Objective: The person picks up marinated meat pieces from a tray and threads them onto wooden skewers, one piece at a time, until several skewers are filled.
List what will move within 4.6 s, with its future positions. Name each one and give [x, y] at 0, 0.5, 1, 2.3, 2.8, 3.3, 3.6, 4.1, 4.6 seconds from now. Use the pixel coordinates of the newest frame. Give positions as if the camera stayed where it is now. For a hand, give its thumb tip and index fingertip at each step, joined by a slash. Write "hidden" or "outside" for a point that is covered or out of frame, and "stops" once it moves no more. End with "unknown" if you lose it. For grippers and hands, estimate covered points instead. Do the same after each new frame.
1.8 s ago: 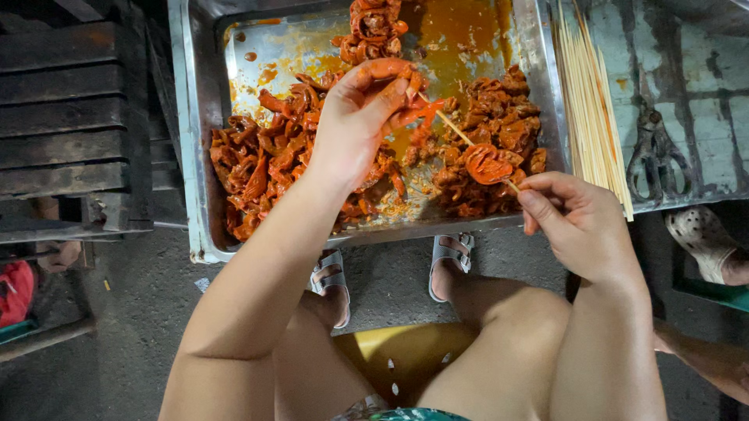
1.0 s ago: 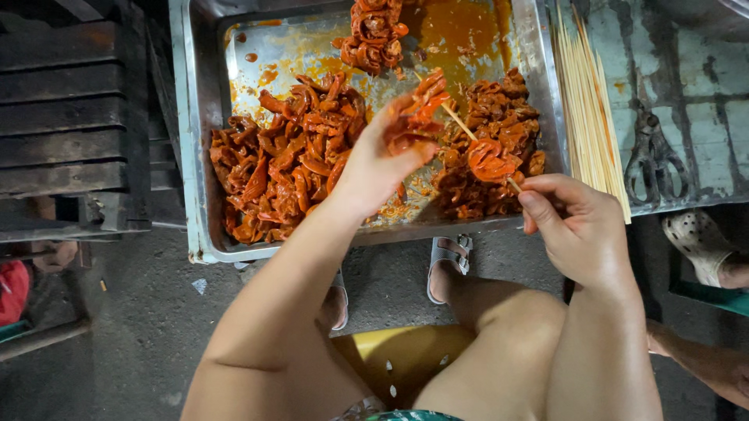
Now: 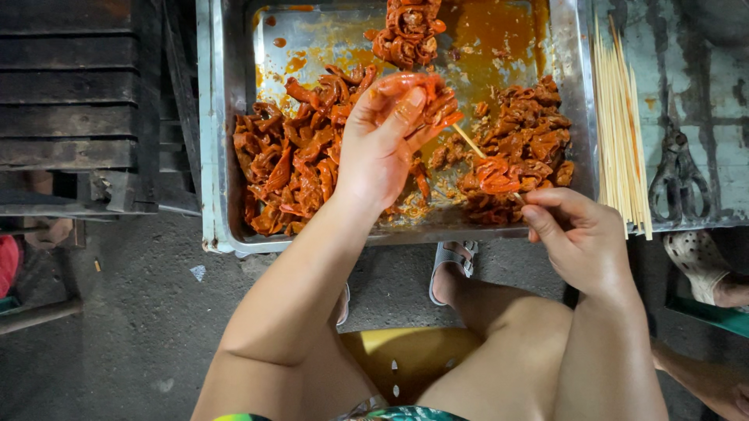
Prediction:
wooden skewer with meat: [481, 154] [471, 147] [459, 141] [456, 140] [433, 165] [449, 167] [505, 119] [525, 109] [532, 101]
folded marinated meat strip: [433, 105] [462, 142] [454, 134] [455, 140] [431, 164] [443, 157] [507, 115] [524, 106] [533, 97]
thin orange meat strip: hidden hidden hidden [362, 135] [374, 122] [405, 130] [467, 80] [489, 67] [499, 58]
left hand: [412, 99]/[414, 85] [465, 144]/[462, 123] [470, 155]/[446, 126] [349, 142]/[363, 113] [379, 131]/[382, 109] [405, 152]/[404, 101] [414, 188]/[409, 161] [391, 182]/[386, 172] [450, 146]/[455, 129]
right hand: [529, 211]/[528, 200] [523, 208]/[522, 200] [507, 203]/[507, 192] [508, 204]/[505, 193] [489, 215]/[487, 203] [503, 209]/[501, 198] [546, 189]/[546, 179] [558, 182]/[559, 173] [565, 179]/[567, 169]

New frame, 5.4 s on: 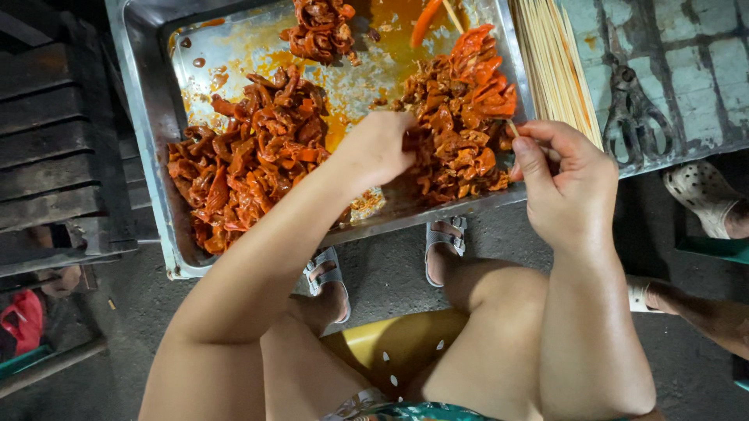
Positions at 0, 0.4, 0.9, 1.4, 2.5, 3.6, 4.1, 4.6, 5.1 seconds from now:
wooden skewer with meat: [480, 64] [472, 70] [401, 139] [390, 143] [392, 144] [383, 144] [385, 136] stops
folded marinated meat strip: [475, 56] [470, 61] [409, 133] [403, 140] [402, 137] [400, 141] [407, 139] [408, 144] [397, 143]
thin orange meat strip: [426, 20] [427, 17] [358, 114] [355, 125] [378, 130] [381, 126] [389, 120] [382, 120] [383, 115]
long marinated meat piece: [410, 131] [375, 114] [316, 115] [319, 121] [342, 125] [332, 119] [342, 108] [343, 116] [360, 103]
left hand: [408, 153]/[409, 137] [380, 132]/[373, 119] [310, 108]/[308, 90] [317, 113]/[310, 95] [335, 125]/[342, 100] [313, 113]/[304, 101] [358, 138]/[320, 86] [381, 142]/[348, 84] [418, 166]/[396, 117]
right hand: [518, 143]/[521, 132] [517, 150]/[521, 136] [479, 186]/[475, 175] [470, 189]/[466, 178] [472, 190]/[466, 178] [466, 189]/[462, 176] stops

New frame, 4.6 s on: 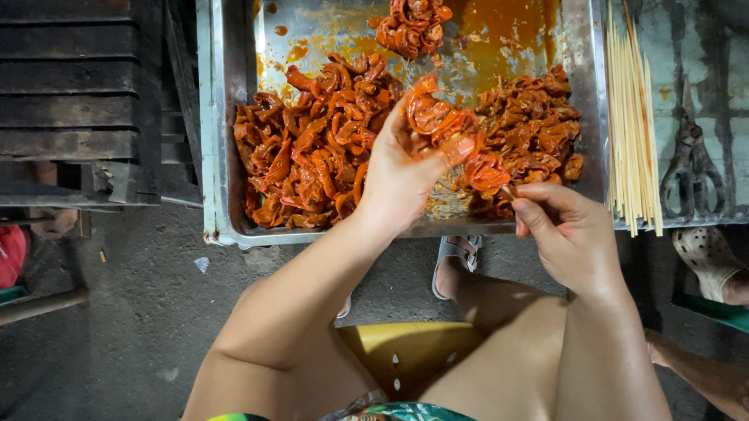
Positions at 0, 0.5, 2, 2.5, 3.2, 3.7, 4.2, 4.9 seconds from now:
wooden skewer with meat: [466, 140] [468, 138] [538, 18] [496, 20] [456, 21] stops
wooden skewer: hidden hidden hidden hidden hidden hidden [681, 68] [441, 161]
folded marinated meat strip: [474, 152] [474, 149] [568, 21] hidden hidden hidden hidden hidden
long marinated meat piece: [431, 111] [435, 103] outside hidden hidden hidden hidden hidden
left hand: [467, 143]/[439, 82] [494, 174]/[477, 123] [468, 213]/[472, 175] [460, 209]/[466, 182] [464, 210]/[463, 187] [464, 218]/[470, 193] [454, 213]/[460, 192] [444, 175]/[448, 165]
right hand: [521, 207]/[518, 193] [520, 205]/[517, 195] [626, 73]/[617, 62] unknown

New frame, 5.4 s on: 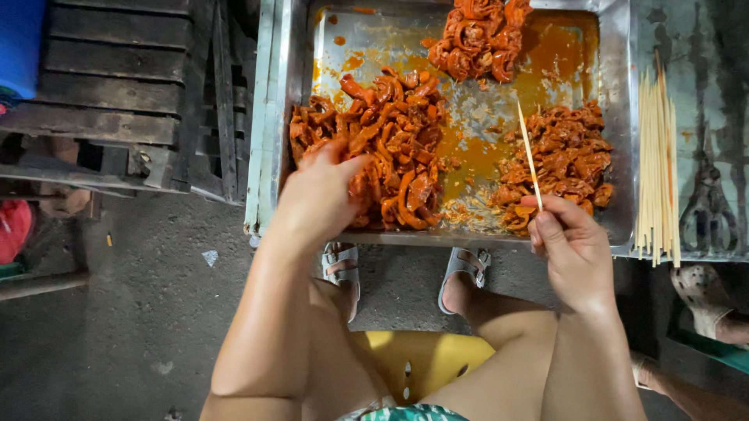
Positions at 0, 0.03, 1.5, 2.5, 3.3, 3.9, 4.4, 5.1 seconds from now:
wooden skewer: [530, 157] [528, 158] [508, 162] [493, 166] [460, 184] [463, 180] [465, 184] [577, 158]
thin orange meat strip: hidden hidden [367, 125] [364, 120] [412, 143] [425, 144] [433, 147] [550, 132]
left hand: [347, 200]/[365, 154] [349, 202]/[369, 155] [358, 137]/[355, 91] [353, 112]/[360, 85] [416, 144]/[418, 137] [418, 153]/[437, 130] [424, 158]/[440, 129] [497, 184]/[510, 160]
right hand: [540, 216]/[527, 204] [538, 217]/[526, 204] [526, 216]/[513, 205] [513, 217]/[500, 205] [499, 226]/[490, 202] [501, 225]/[492, 200] [503, 225]/[494, 200] [599, 216]/[600, 192]

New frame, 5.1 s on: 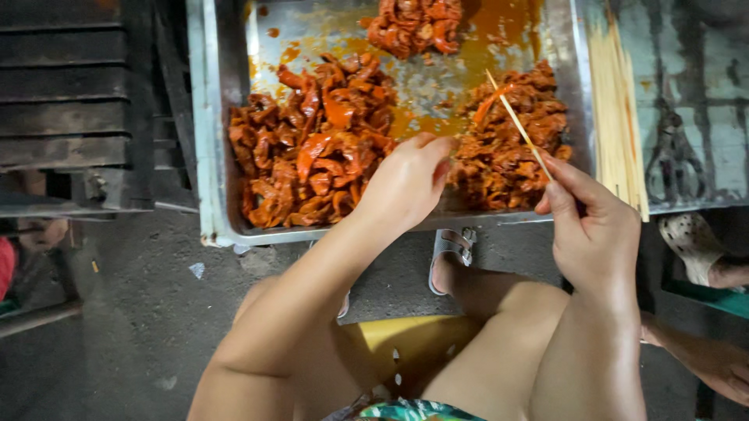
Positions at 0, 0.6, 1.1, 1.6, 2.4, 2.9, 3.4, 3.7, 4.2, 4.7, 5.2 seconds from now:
wooden skewer: [520, 126] [525, 127] [478, 153] [455, 154] [456, 158] [455, 161] [458, 159] [460, 162] [463, 153] [447, 165] [448, 167]
thin orange meat strip: [489, 103] [494, 100] [446, 133] [430, 141] [427, 141] [425, 145] [421, 143] [427, 144] [439, 145] [424, 160] hidden
ragged marinated meat piece: hidden [457, 127] [405, 121] [403, 118] [402, 113] [410, 122] [423, 123] [435, 130] [430, 128] [411, 137] [423, 142]
left hand: [445, 165]/[454, 138] [458, 134]/[463, 125] [389, 110]/[395, 98] [392, 115]/[386, 89] [385, 114]/[393, 96] [398, 122]/[403, 104] [413, 130]/[414, 115] [426, 139]/[433, 122] [403, 134]/[396, 110] [390, 121]/[385, 100] [417, 144]/[432, 108]
right hand: [550, 185]/[548, 159] [556, 184]/[555, 158] [521, 199]/[513, 173] [504, 201]/[496, 176] [501, 202]/[494, 177] [498, 203]/[489, 178] [497, 203]/[489, 177] [496, 203]/[487, 177] [502, 199]/[495, 175] [491, 208]/[483, 183] [492, 208]/[483, 183]

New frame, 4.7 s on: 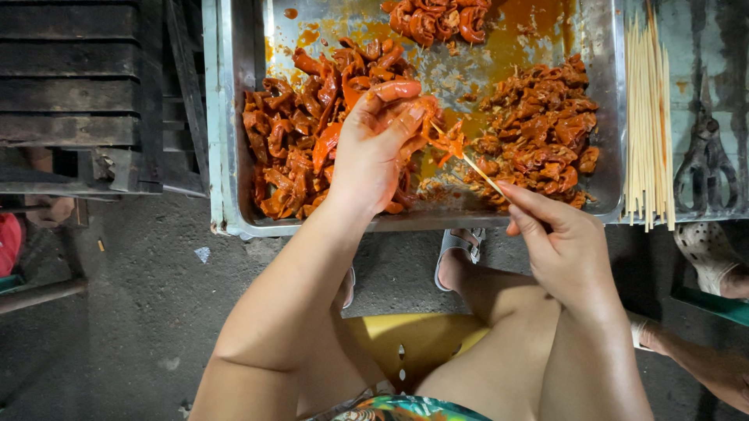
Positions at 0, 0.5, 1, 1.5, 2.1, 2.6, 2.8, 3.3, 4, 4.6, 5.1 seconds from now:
wooden skewer: [470, 163] [472, 164] [484, 155] [476, 163] [482, 158] [481, 159] [479, 160] [475, 147] [456, 143] [476, 132] [465, 136]
ragged marinated meat piece: [435, 131] [449, 137] [453, 126] [443, 133] [453, 132] [453, 123] [454, 126] [480, 155] [469, 155] [485, 152] [475, 154]
left hand: [415, 114]/[411, 92] [441, 139]/[461, 102] [430, 130]/[422, 95] [423, 117]/[415, 103] [431, 132]/[431, 106] [429, 116]/[432, 98] [435, 124]/[442, 103] [469, 169]/[479, 132] [476, 158]/[480, 142] [304, 95]/[304, 84] [319, 100]/[313, 95]
right hand: [513, 209]/[507, 183] [515, 209]/[507, 183] [519, 204]/[515, 178] [514, 209]/[507, 182] [516, 205]/[510, 180] [514, 206]/[508, 180] [512, 207]/[507, 181] [507, 202]/[513, 195] [497, 203]/[496, 200] [510, 199]/[509, 191] [504, 199]/[503, 192]

